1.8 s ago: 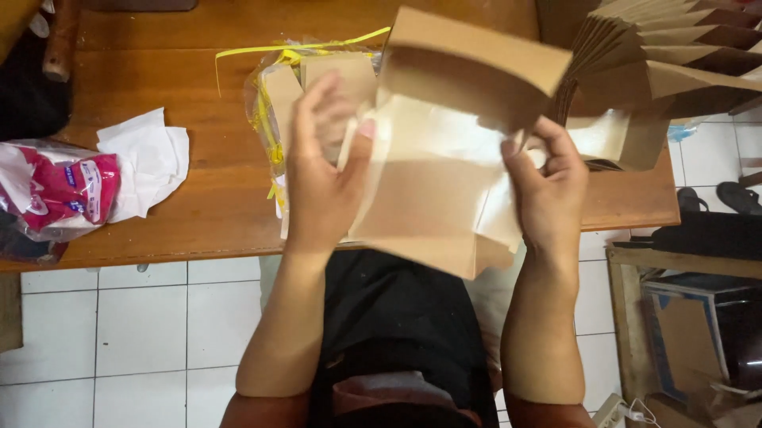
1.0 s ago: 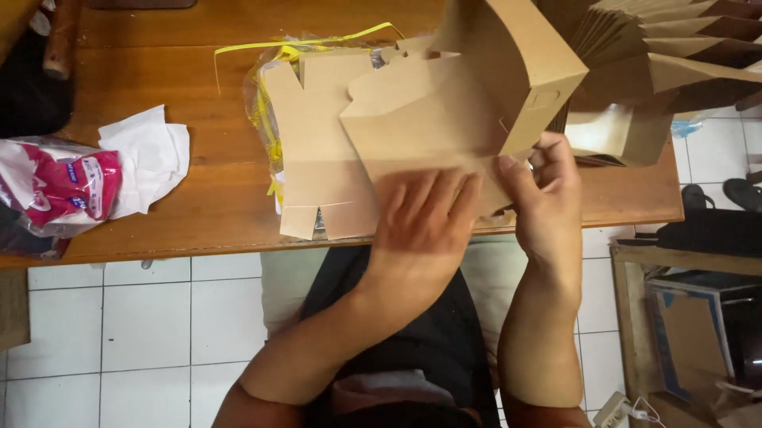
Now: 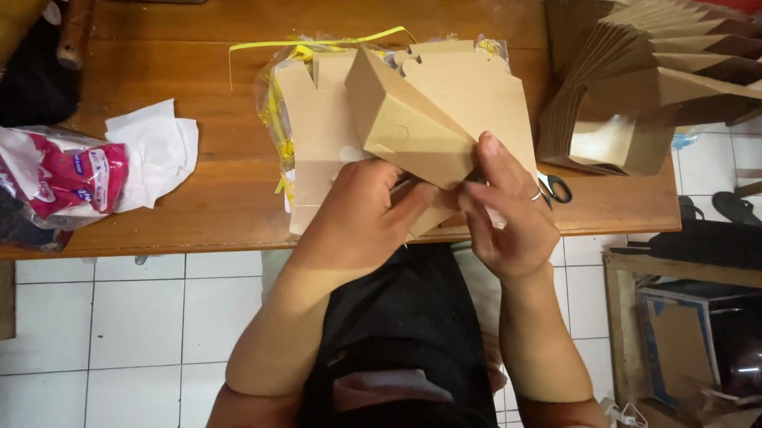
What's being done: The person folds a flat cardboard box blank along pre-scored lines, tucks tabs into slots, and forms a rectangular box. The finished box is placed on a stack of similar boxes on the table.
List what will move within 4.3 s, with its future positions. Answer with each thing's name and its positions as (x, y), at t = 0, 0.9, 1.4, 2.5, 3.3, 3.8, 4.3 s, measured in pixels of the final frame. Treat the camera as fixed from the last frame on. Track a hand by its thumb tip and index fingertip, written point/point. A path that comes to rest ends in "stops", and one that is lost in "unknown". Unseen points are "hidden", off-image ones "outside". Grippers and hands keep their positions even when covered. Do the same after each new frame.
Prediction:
brown cardboard box: (411, 137) (399, 140) (391, 131) (368, 127) (392, 149) stops
left hand: (441, 174)/(426, 198) (414, 175)/(411, 191) (416, 166)/(414, 174) (416, 167)/(410, 136) (437, 204)/(453, 192) (443, 208)/(451, 191) (458, 218)/(437, 171)
right hand: (460, 193)/(466, 186) (433, 196)/(436, 193) (417, 185)/(421, 183) (409, 212)/(450, 146) (472, 193)/(495, 188) (475, 183)/(503, 175) (483, 178)/(511, 177)

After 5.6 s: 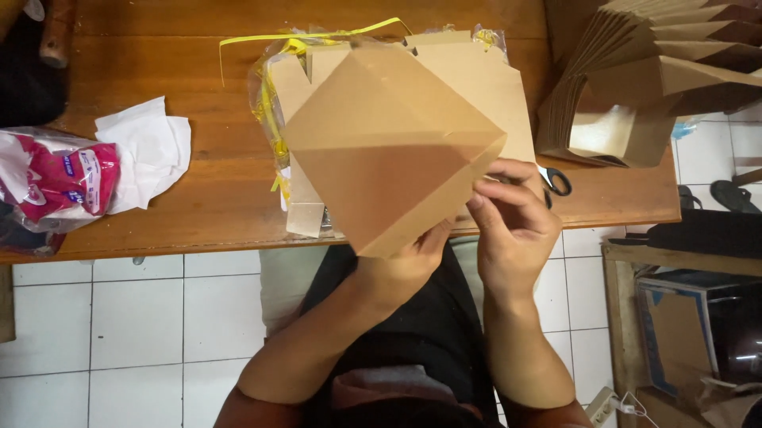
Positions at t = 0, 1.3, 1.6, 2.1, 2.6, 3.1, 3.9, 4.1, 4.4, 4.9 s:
brown cardboard box: (393, 147) (485, 187) (460, 131) (450, 126) (429, 106) (433, 112) (440, 104) stops
left hand: (446, 217)/(443, 189) (486, 147)/(511, 155) (516, 107)/(492, 143) (469, 128)/(448, 130) (471, 149)/(466, 146) (482, 162)/(494, 150) (470, 166)/(475, 179) (473, 166)/(480, 169) (480, 172)/(491, 173) (482, 166)/(488, 160)
right hand: (470, 193)/(478, 187) (524, 178)/(515, 163) (530, 166)/(586, 136) (507, 166)/(506, 149) (483, 135)/(504, 136) (500, 136)/(536, 144) (495, 147)/(523, 144) (495, 151)/(526, 150) (496, 156)/(528, 155) (496, 149)/(523, 149)

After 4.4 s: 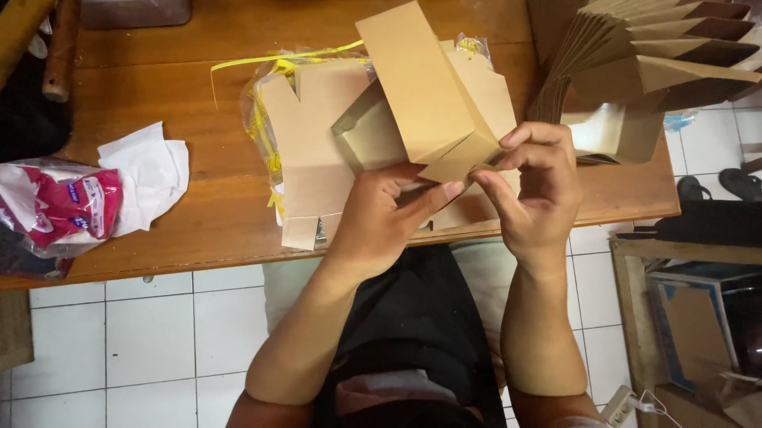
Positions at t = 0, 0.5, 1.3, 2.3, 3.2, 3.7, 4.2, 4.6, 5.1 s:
brown cardboard box: (419, 117) (421, 116) (417, 117) (387, 133) (405, 135) (401, 130) (411, 132) (421, 129) (427, 134)
left hand: (459, 182)/(470, 182) (461, 176)/(467, 169) (461, 175)/(462, 176) (428, 191)/(438, 186) (447, 182)/(432, 191) (444, 182)/(438, 188) (453, 188)/(456, 168) (444, 190)/(463, 192) (399, 210)/(412, 207)
right hand: (477, 165)/(508, 162) (476, 158)/(503, 156) (484, 161)/(497, 150) (496, 146)/(480, 125) (466, 165)/(487, 131) (462, 168)/(489, 141) (475, 179)/(497, 158) (490, 188)/(510, 200) (524, 143)/(522, 111)

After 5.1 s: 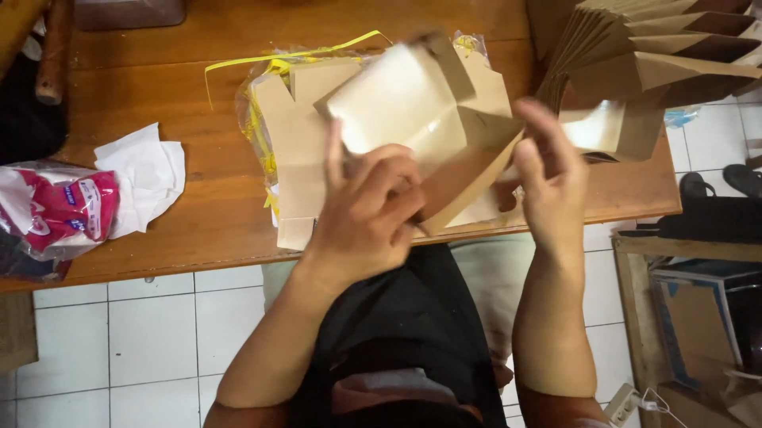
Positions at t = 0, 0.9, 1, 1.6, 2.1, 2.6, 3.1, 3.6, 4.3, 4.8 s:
brown cardboard box: (423, 133) (437, 158) (448, 161) (455, 200) (451, 187) (423, 187) (417, 173) stops
left hand: (395, 211)/(408, 207) (382, 172)/(364, 110) (395, 194)/(378, 118) (358, 231)/(395, 180) (391, 236)/(366, 124) (360, 147)/(345, 83) (361, 150)/(353, 97) (374, 156)/(374, 112) (388, 133)/(377, 105) (379, 135)/(380, 104)
right hand: (521, 142)/(520, 109) (503, 146)/(519, 118) (499, 154)/(529, 105) (500, 213)/(505, 165) (517, 230)/(530, 164) (506, 151)/(509, 99) (479, 147)/(465, 103) (445, 148)/(446, 106) (441, 148)/(439, 108) (438, 135)/(440, 103)

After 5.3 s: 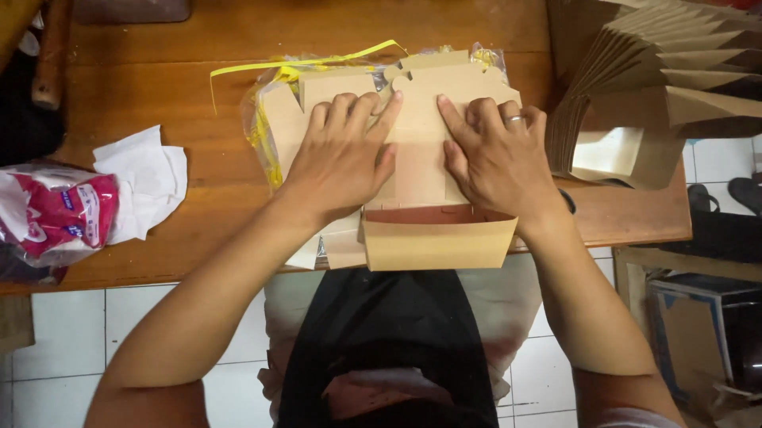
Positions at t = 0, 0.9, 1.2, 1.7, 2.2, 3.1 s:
brown cardboard box: (429, 193) (430, 190) (442, 197) (463, 195) (464, 163) (608, 195)
left hand: (392, 151)/(400, 102) (398, 158)/(392, 119) (396, 172)/(378, 172) (391, 183)/(397, 156) (405, 177)/(361, 213) (548, 209)/(531, 204)
right hand: (446, 145)/(440, 106) (457, 150)/(493, 136) (488, 167)/(524, 145) (511, 187)/(521, 175) (530, 175)/(569, 135) (642, 221)/(650, 191)

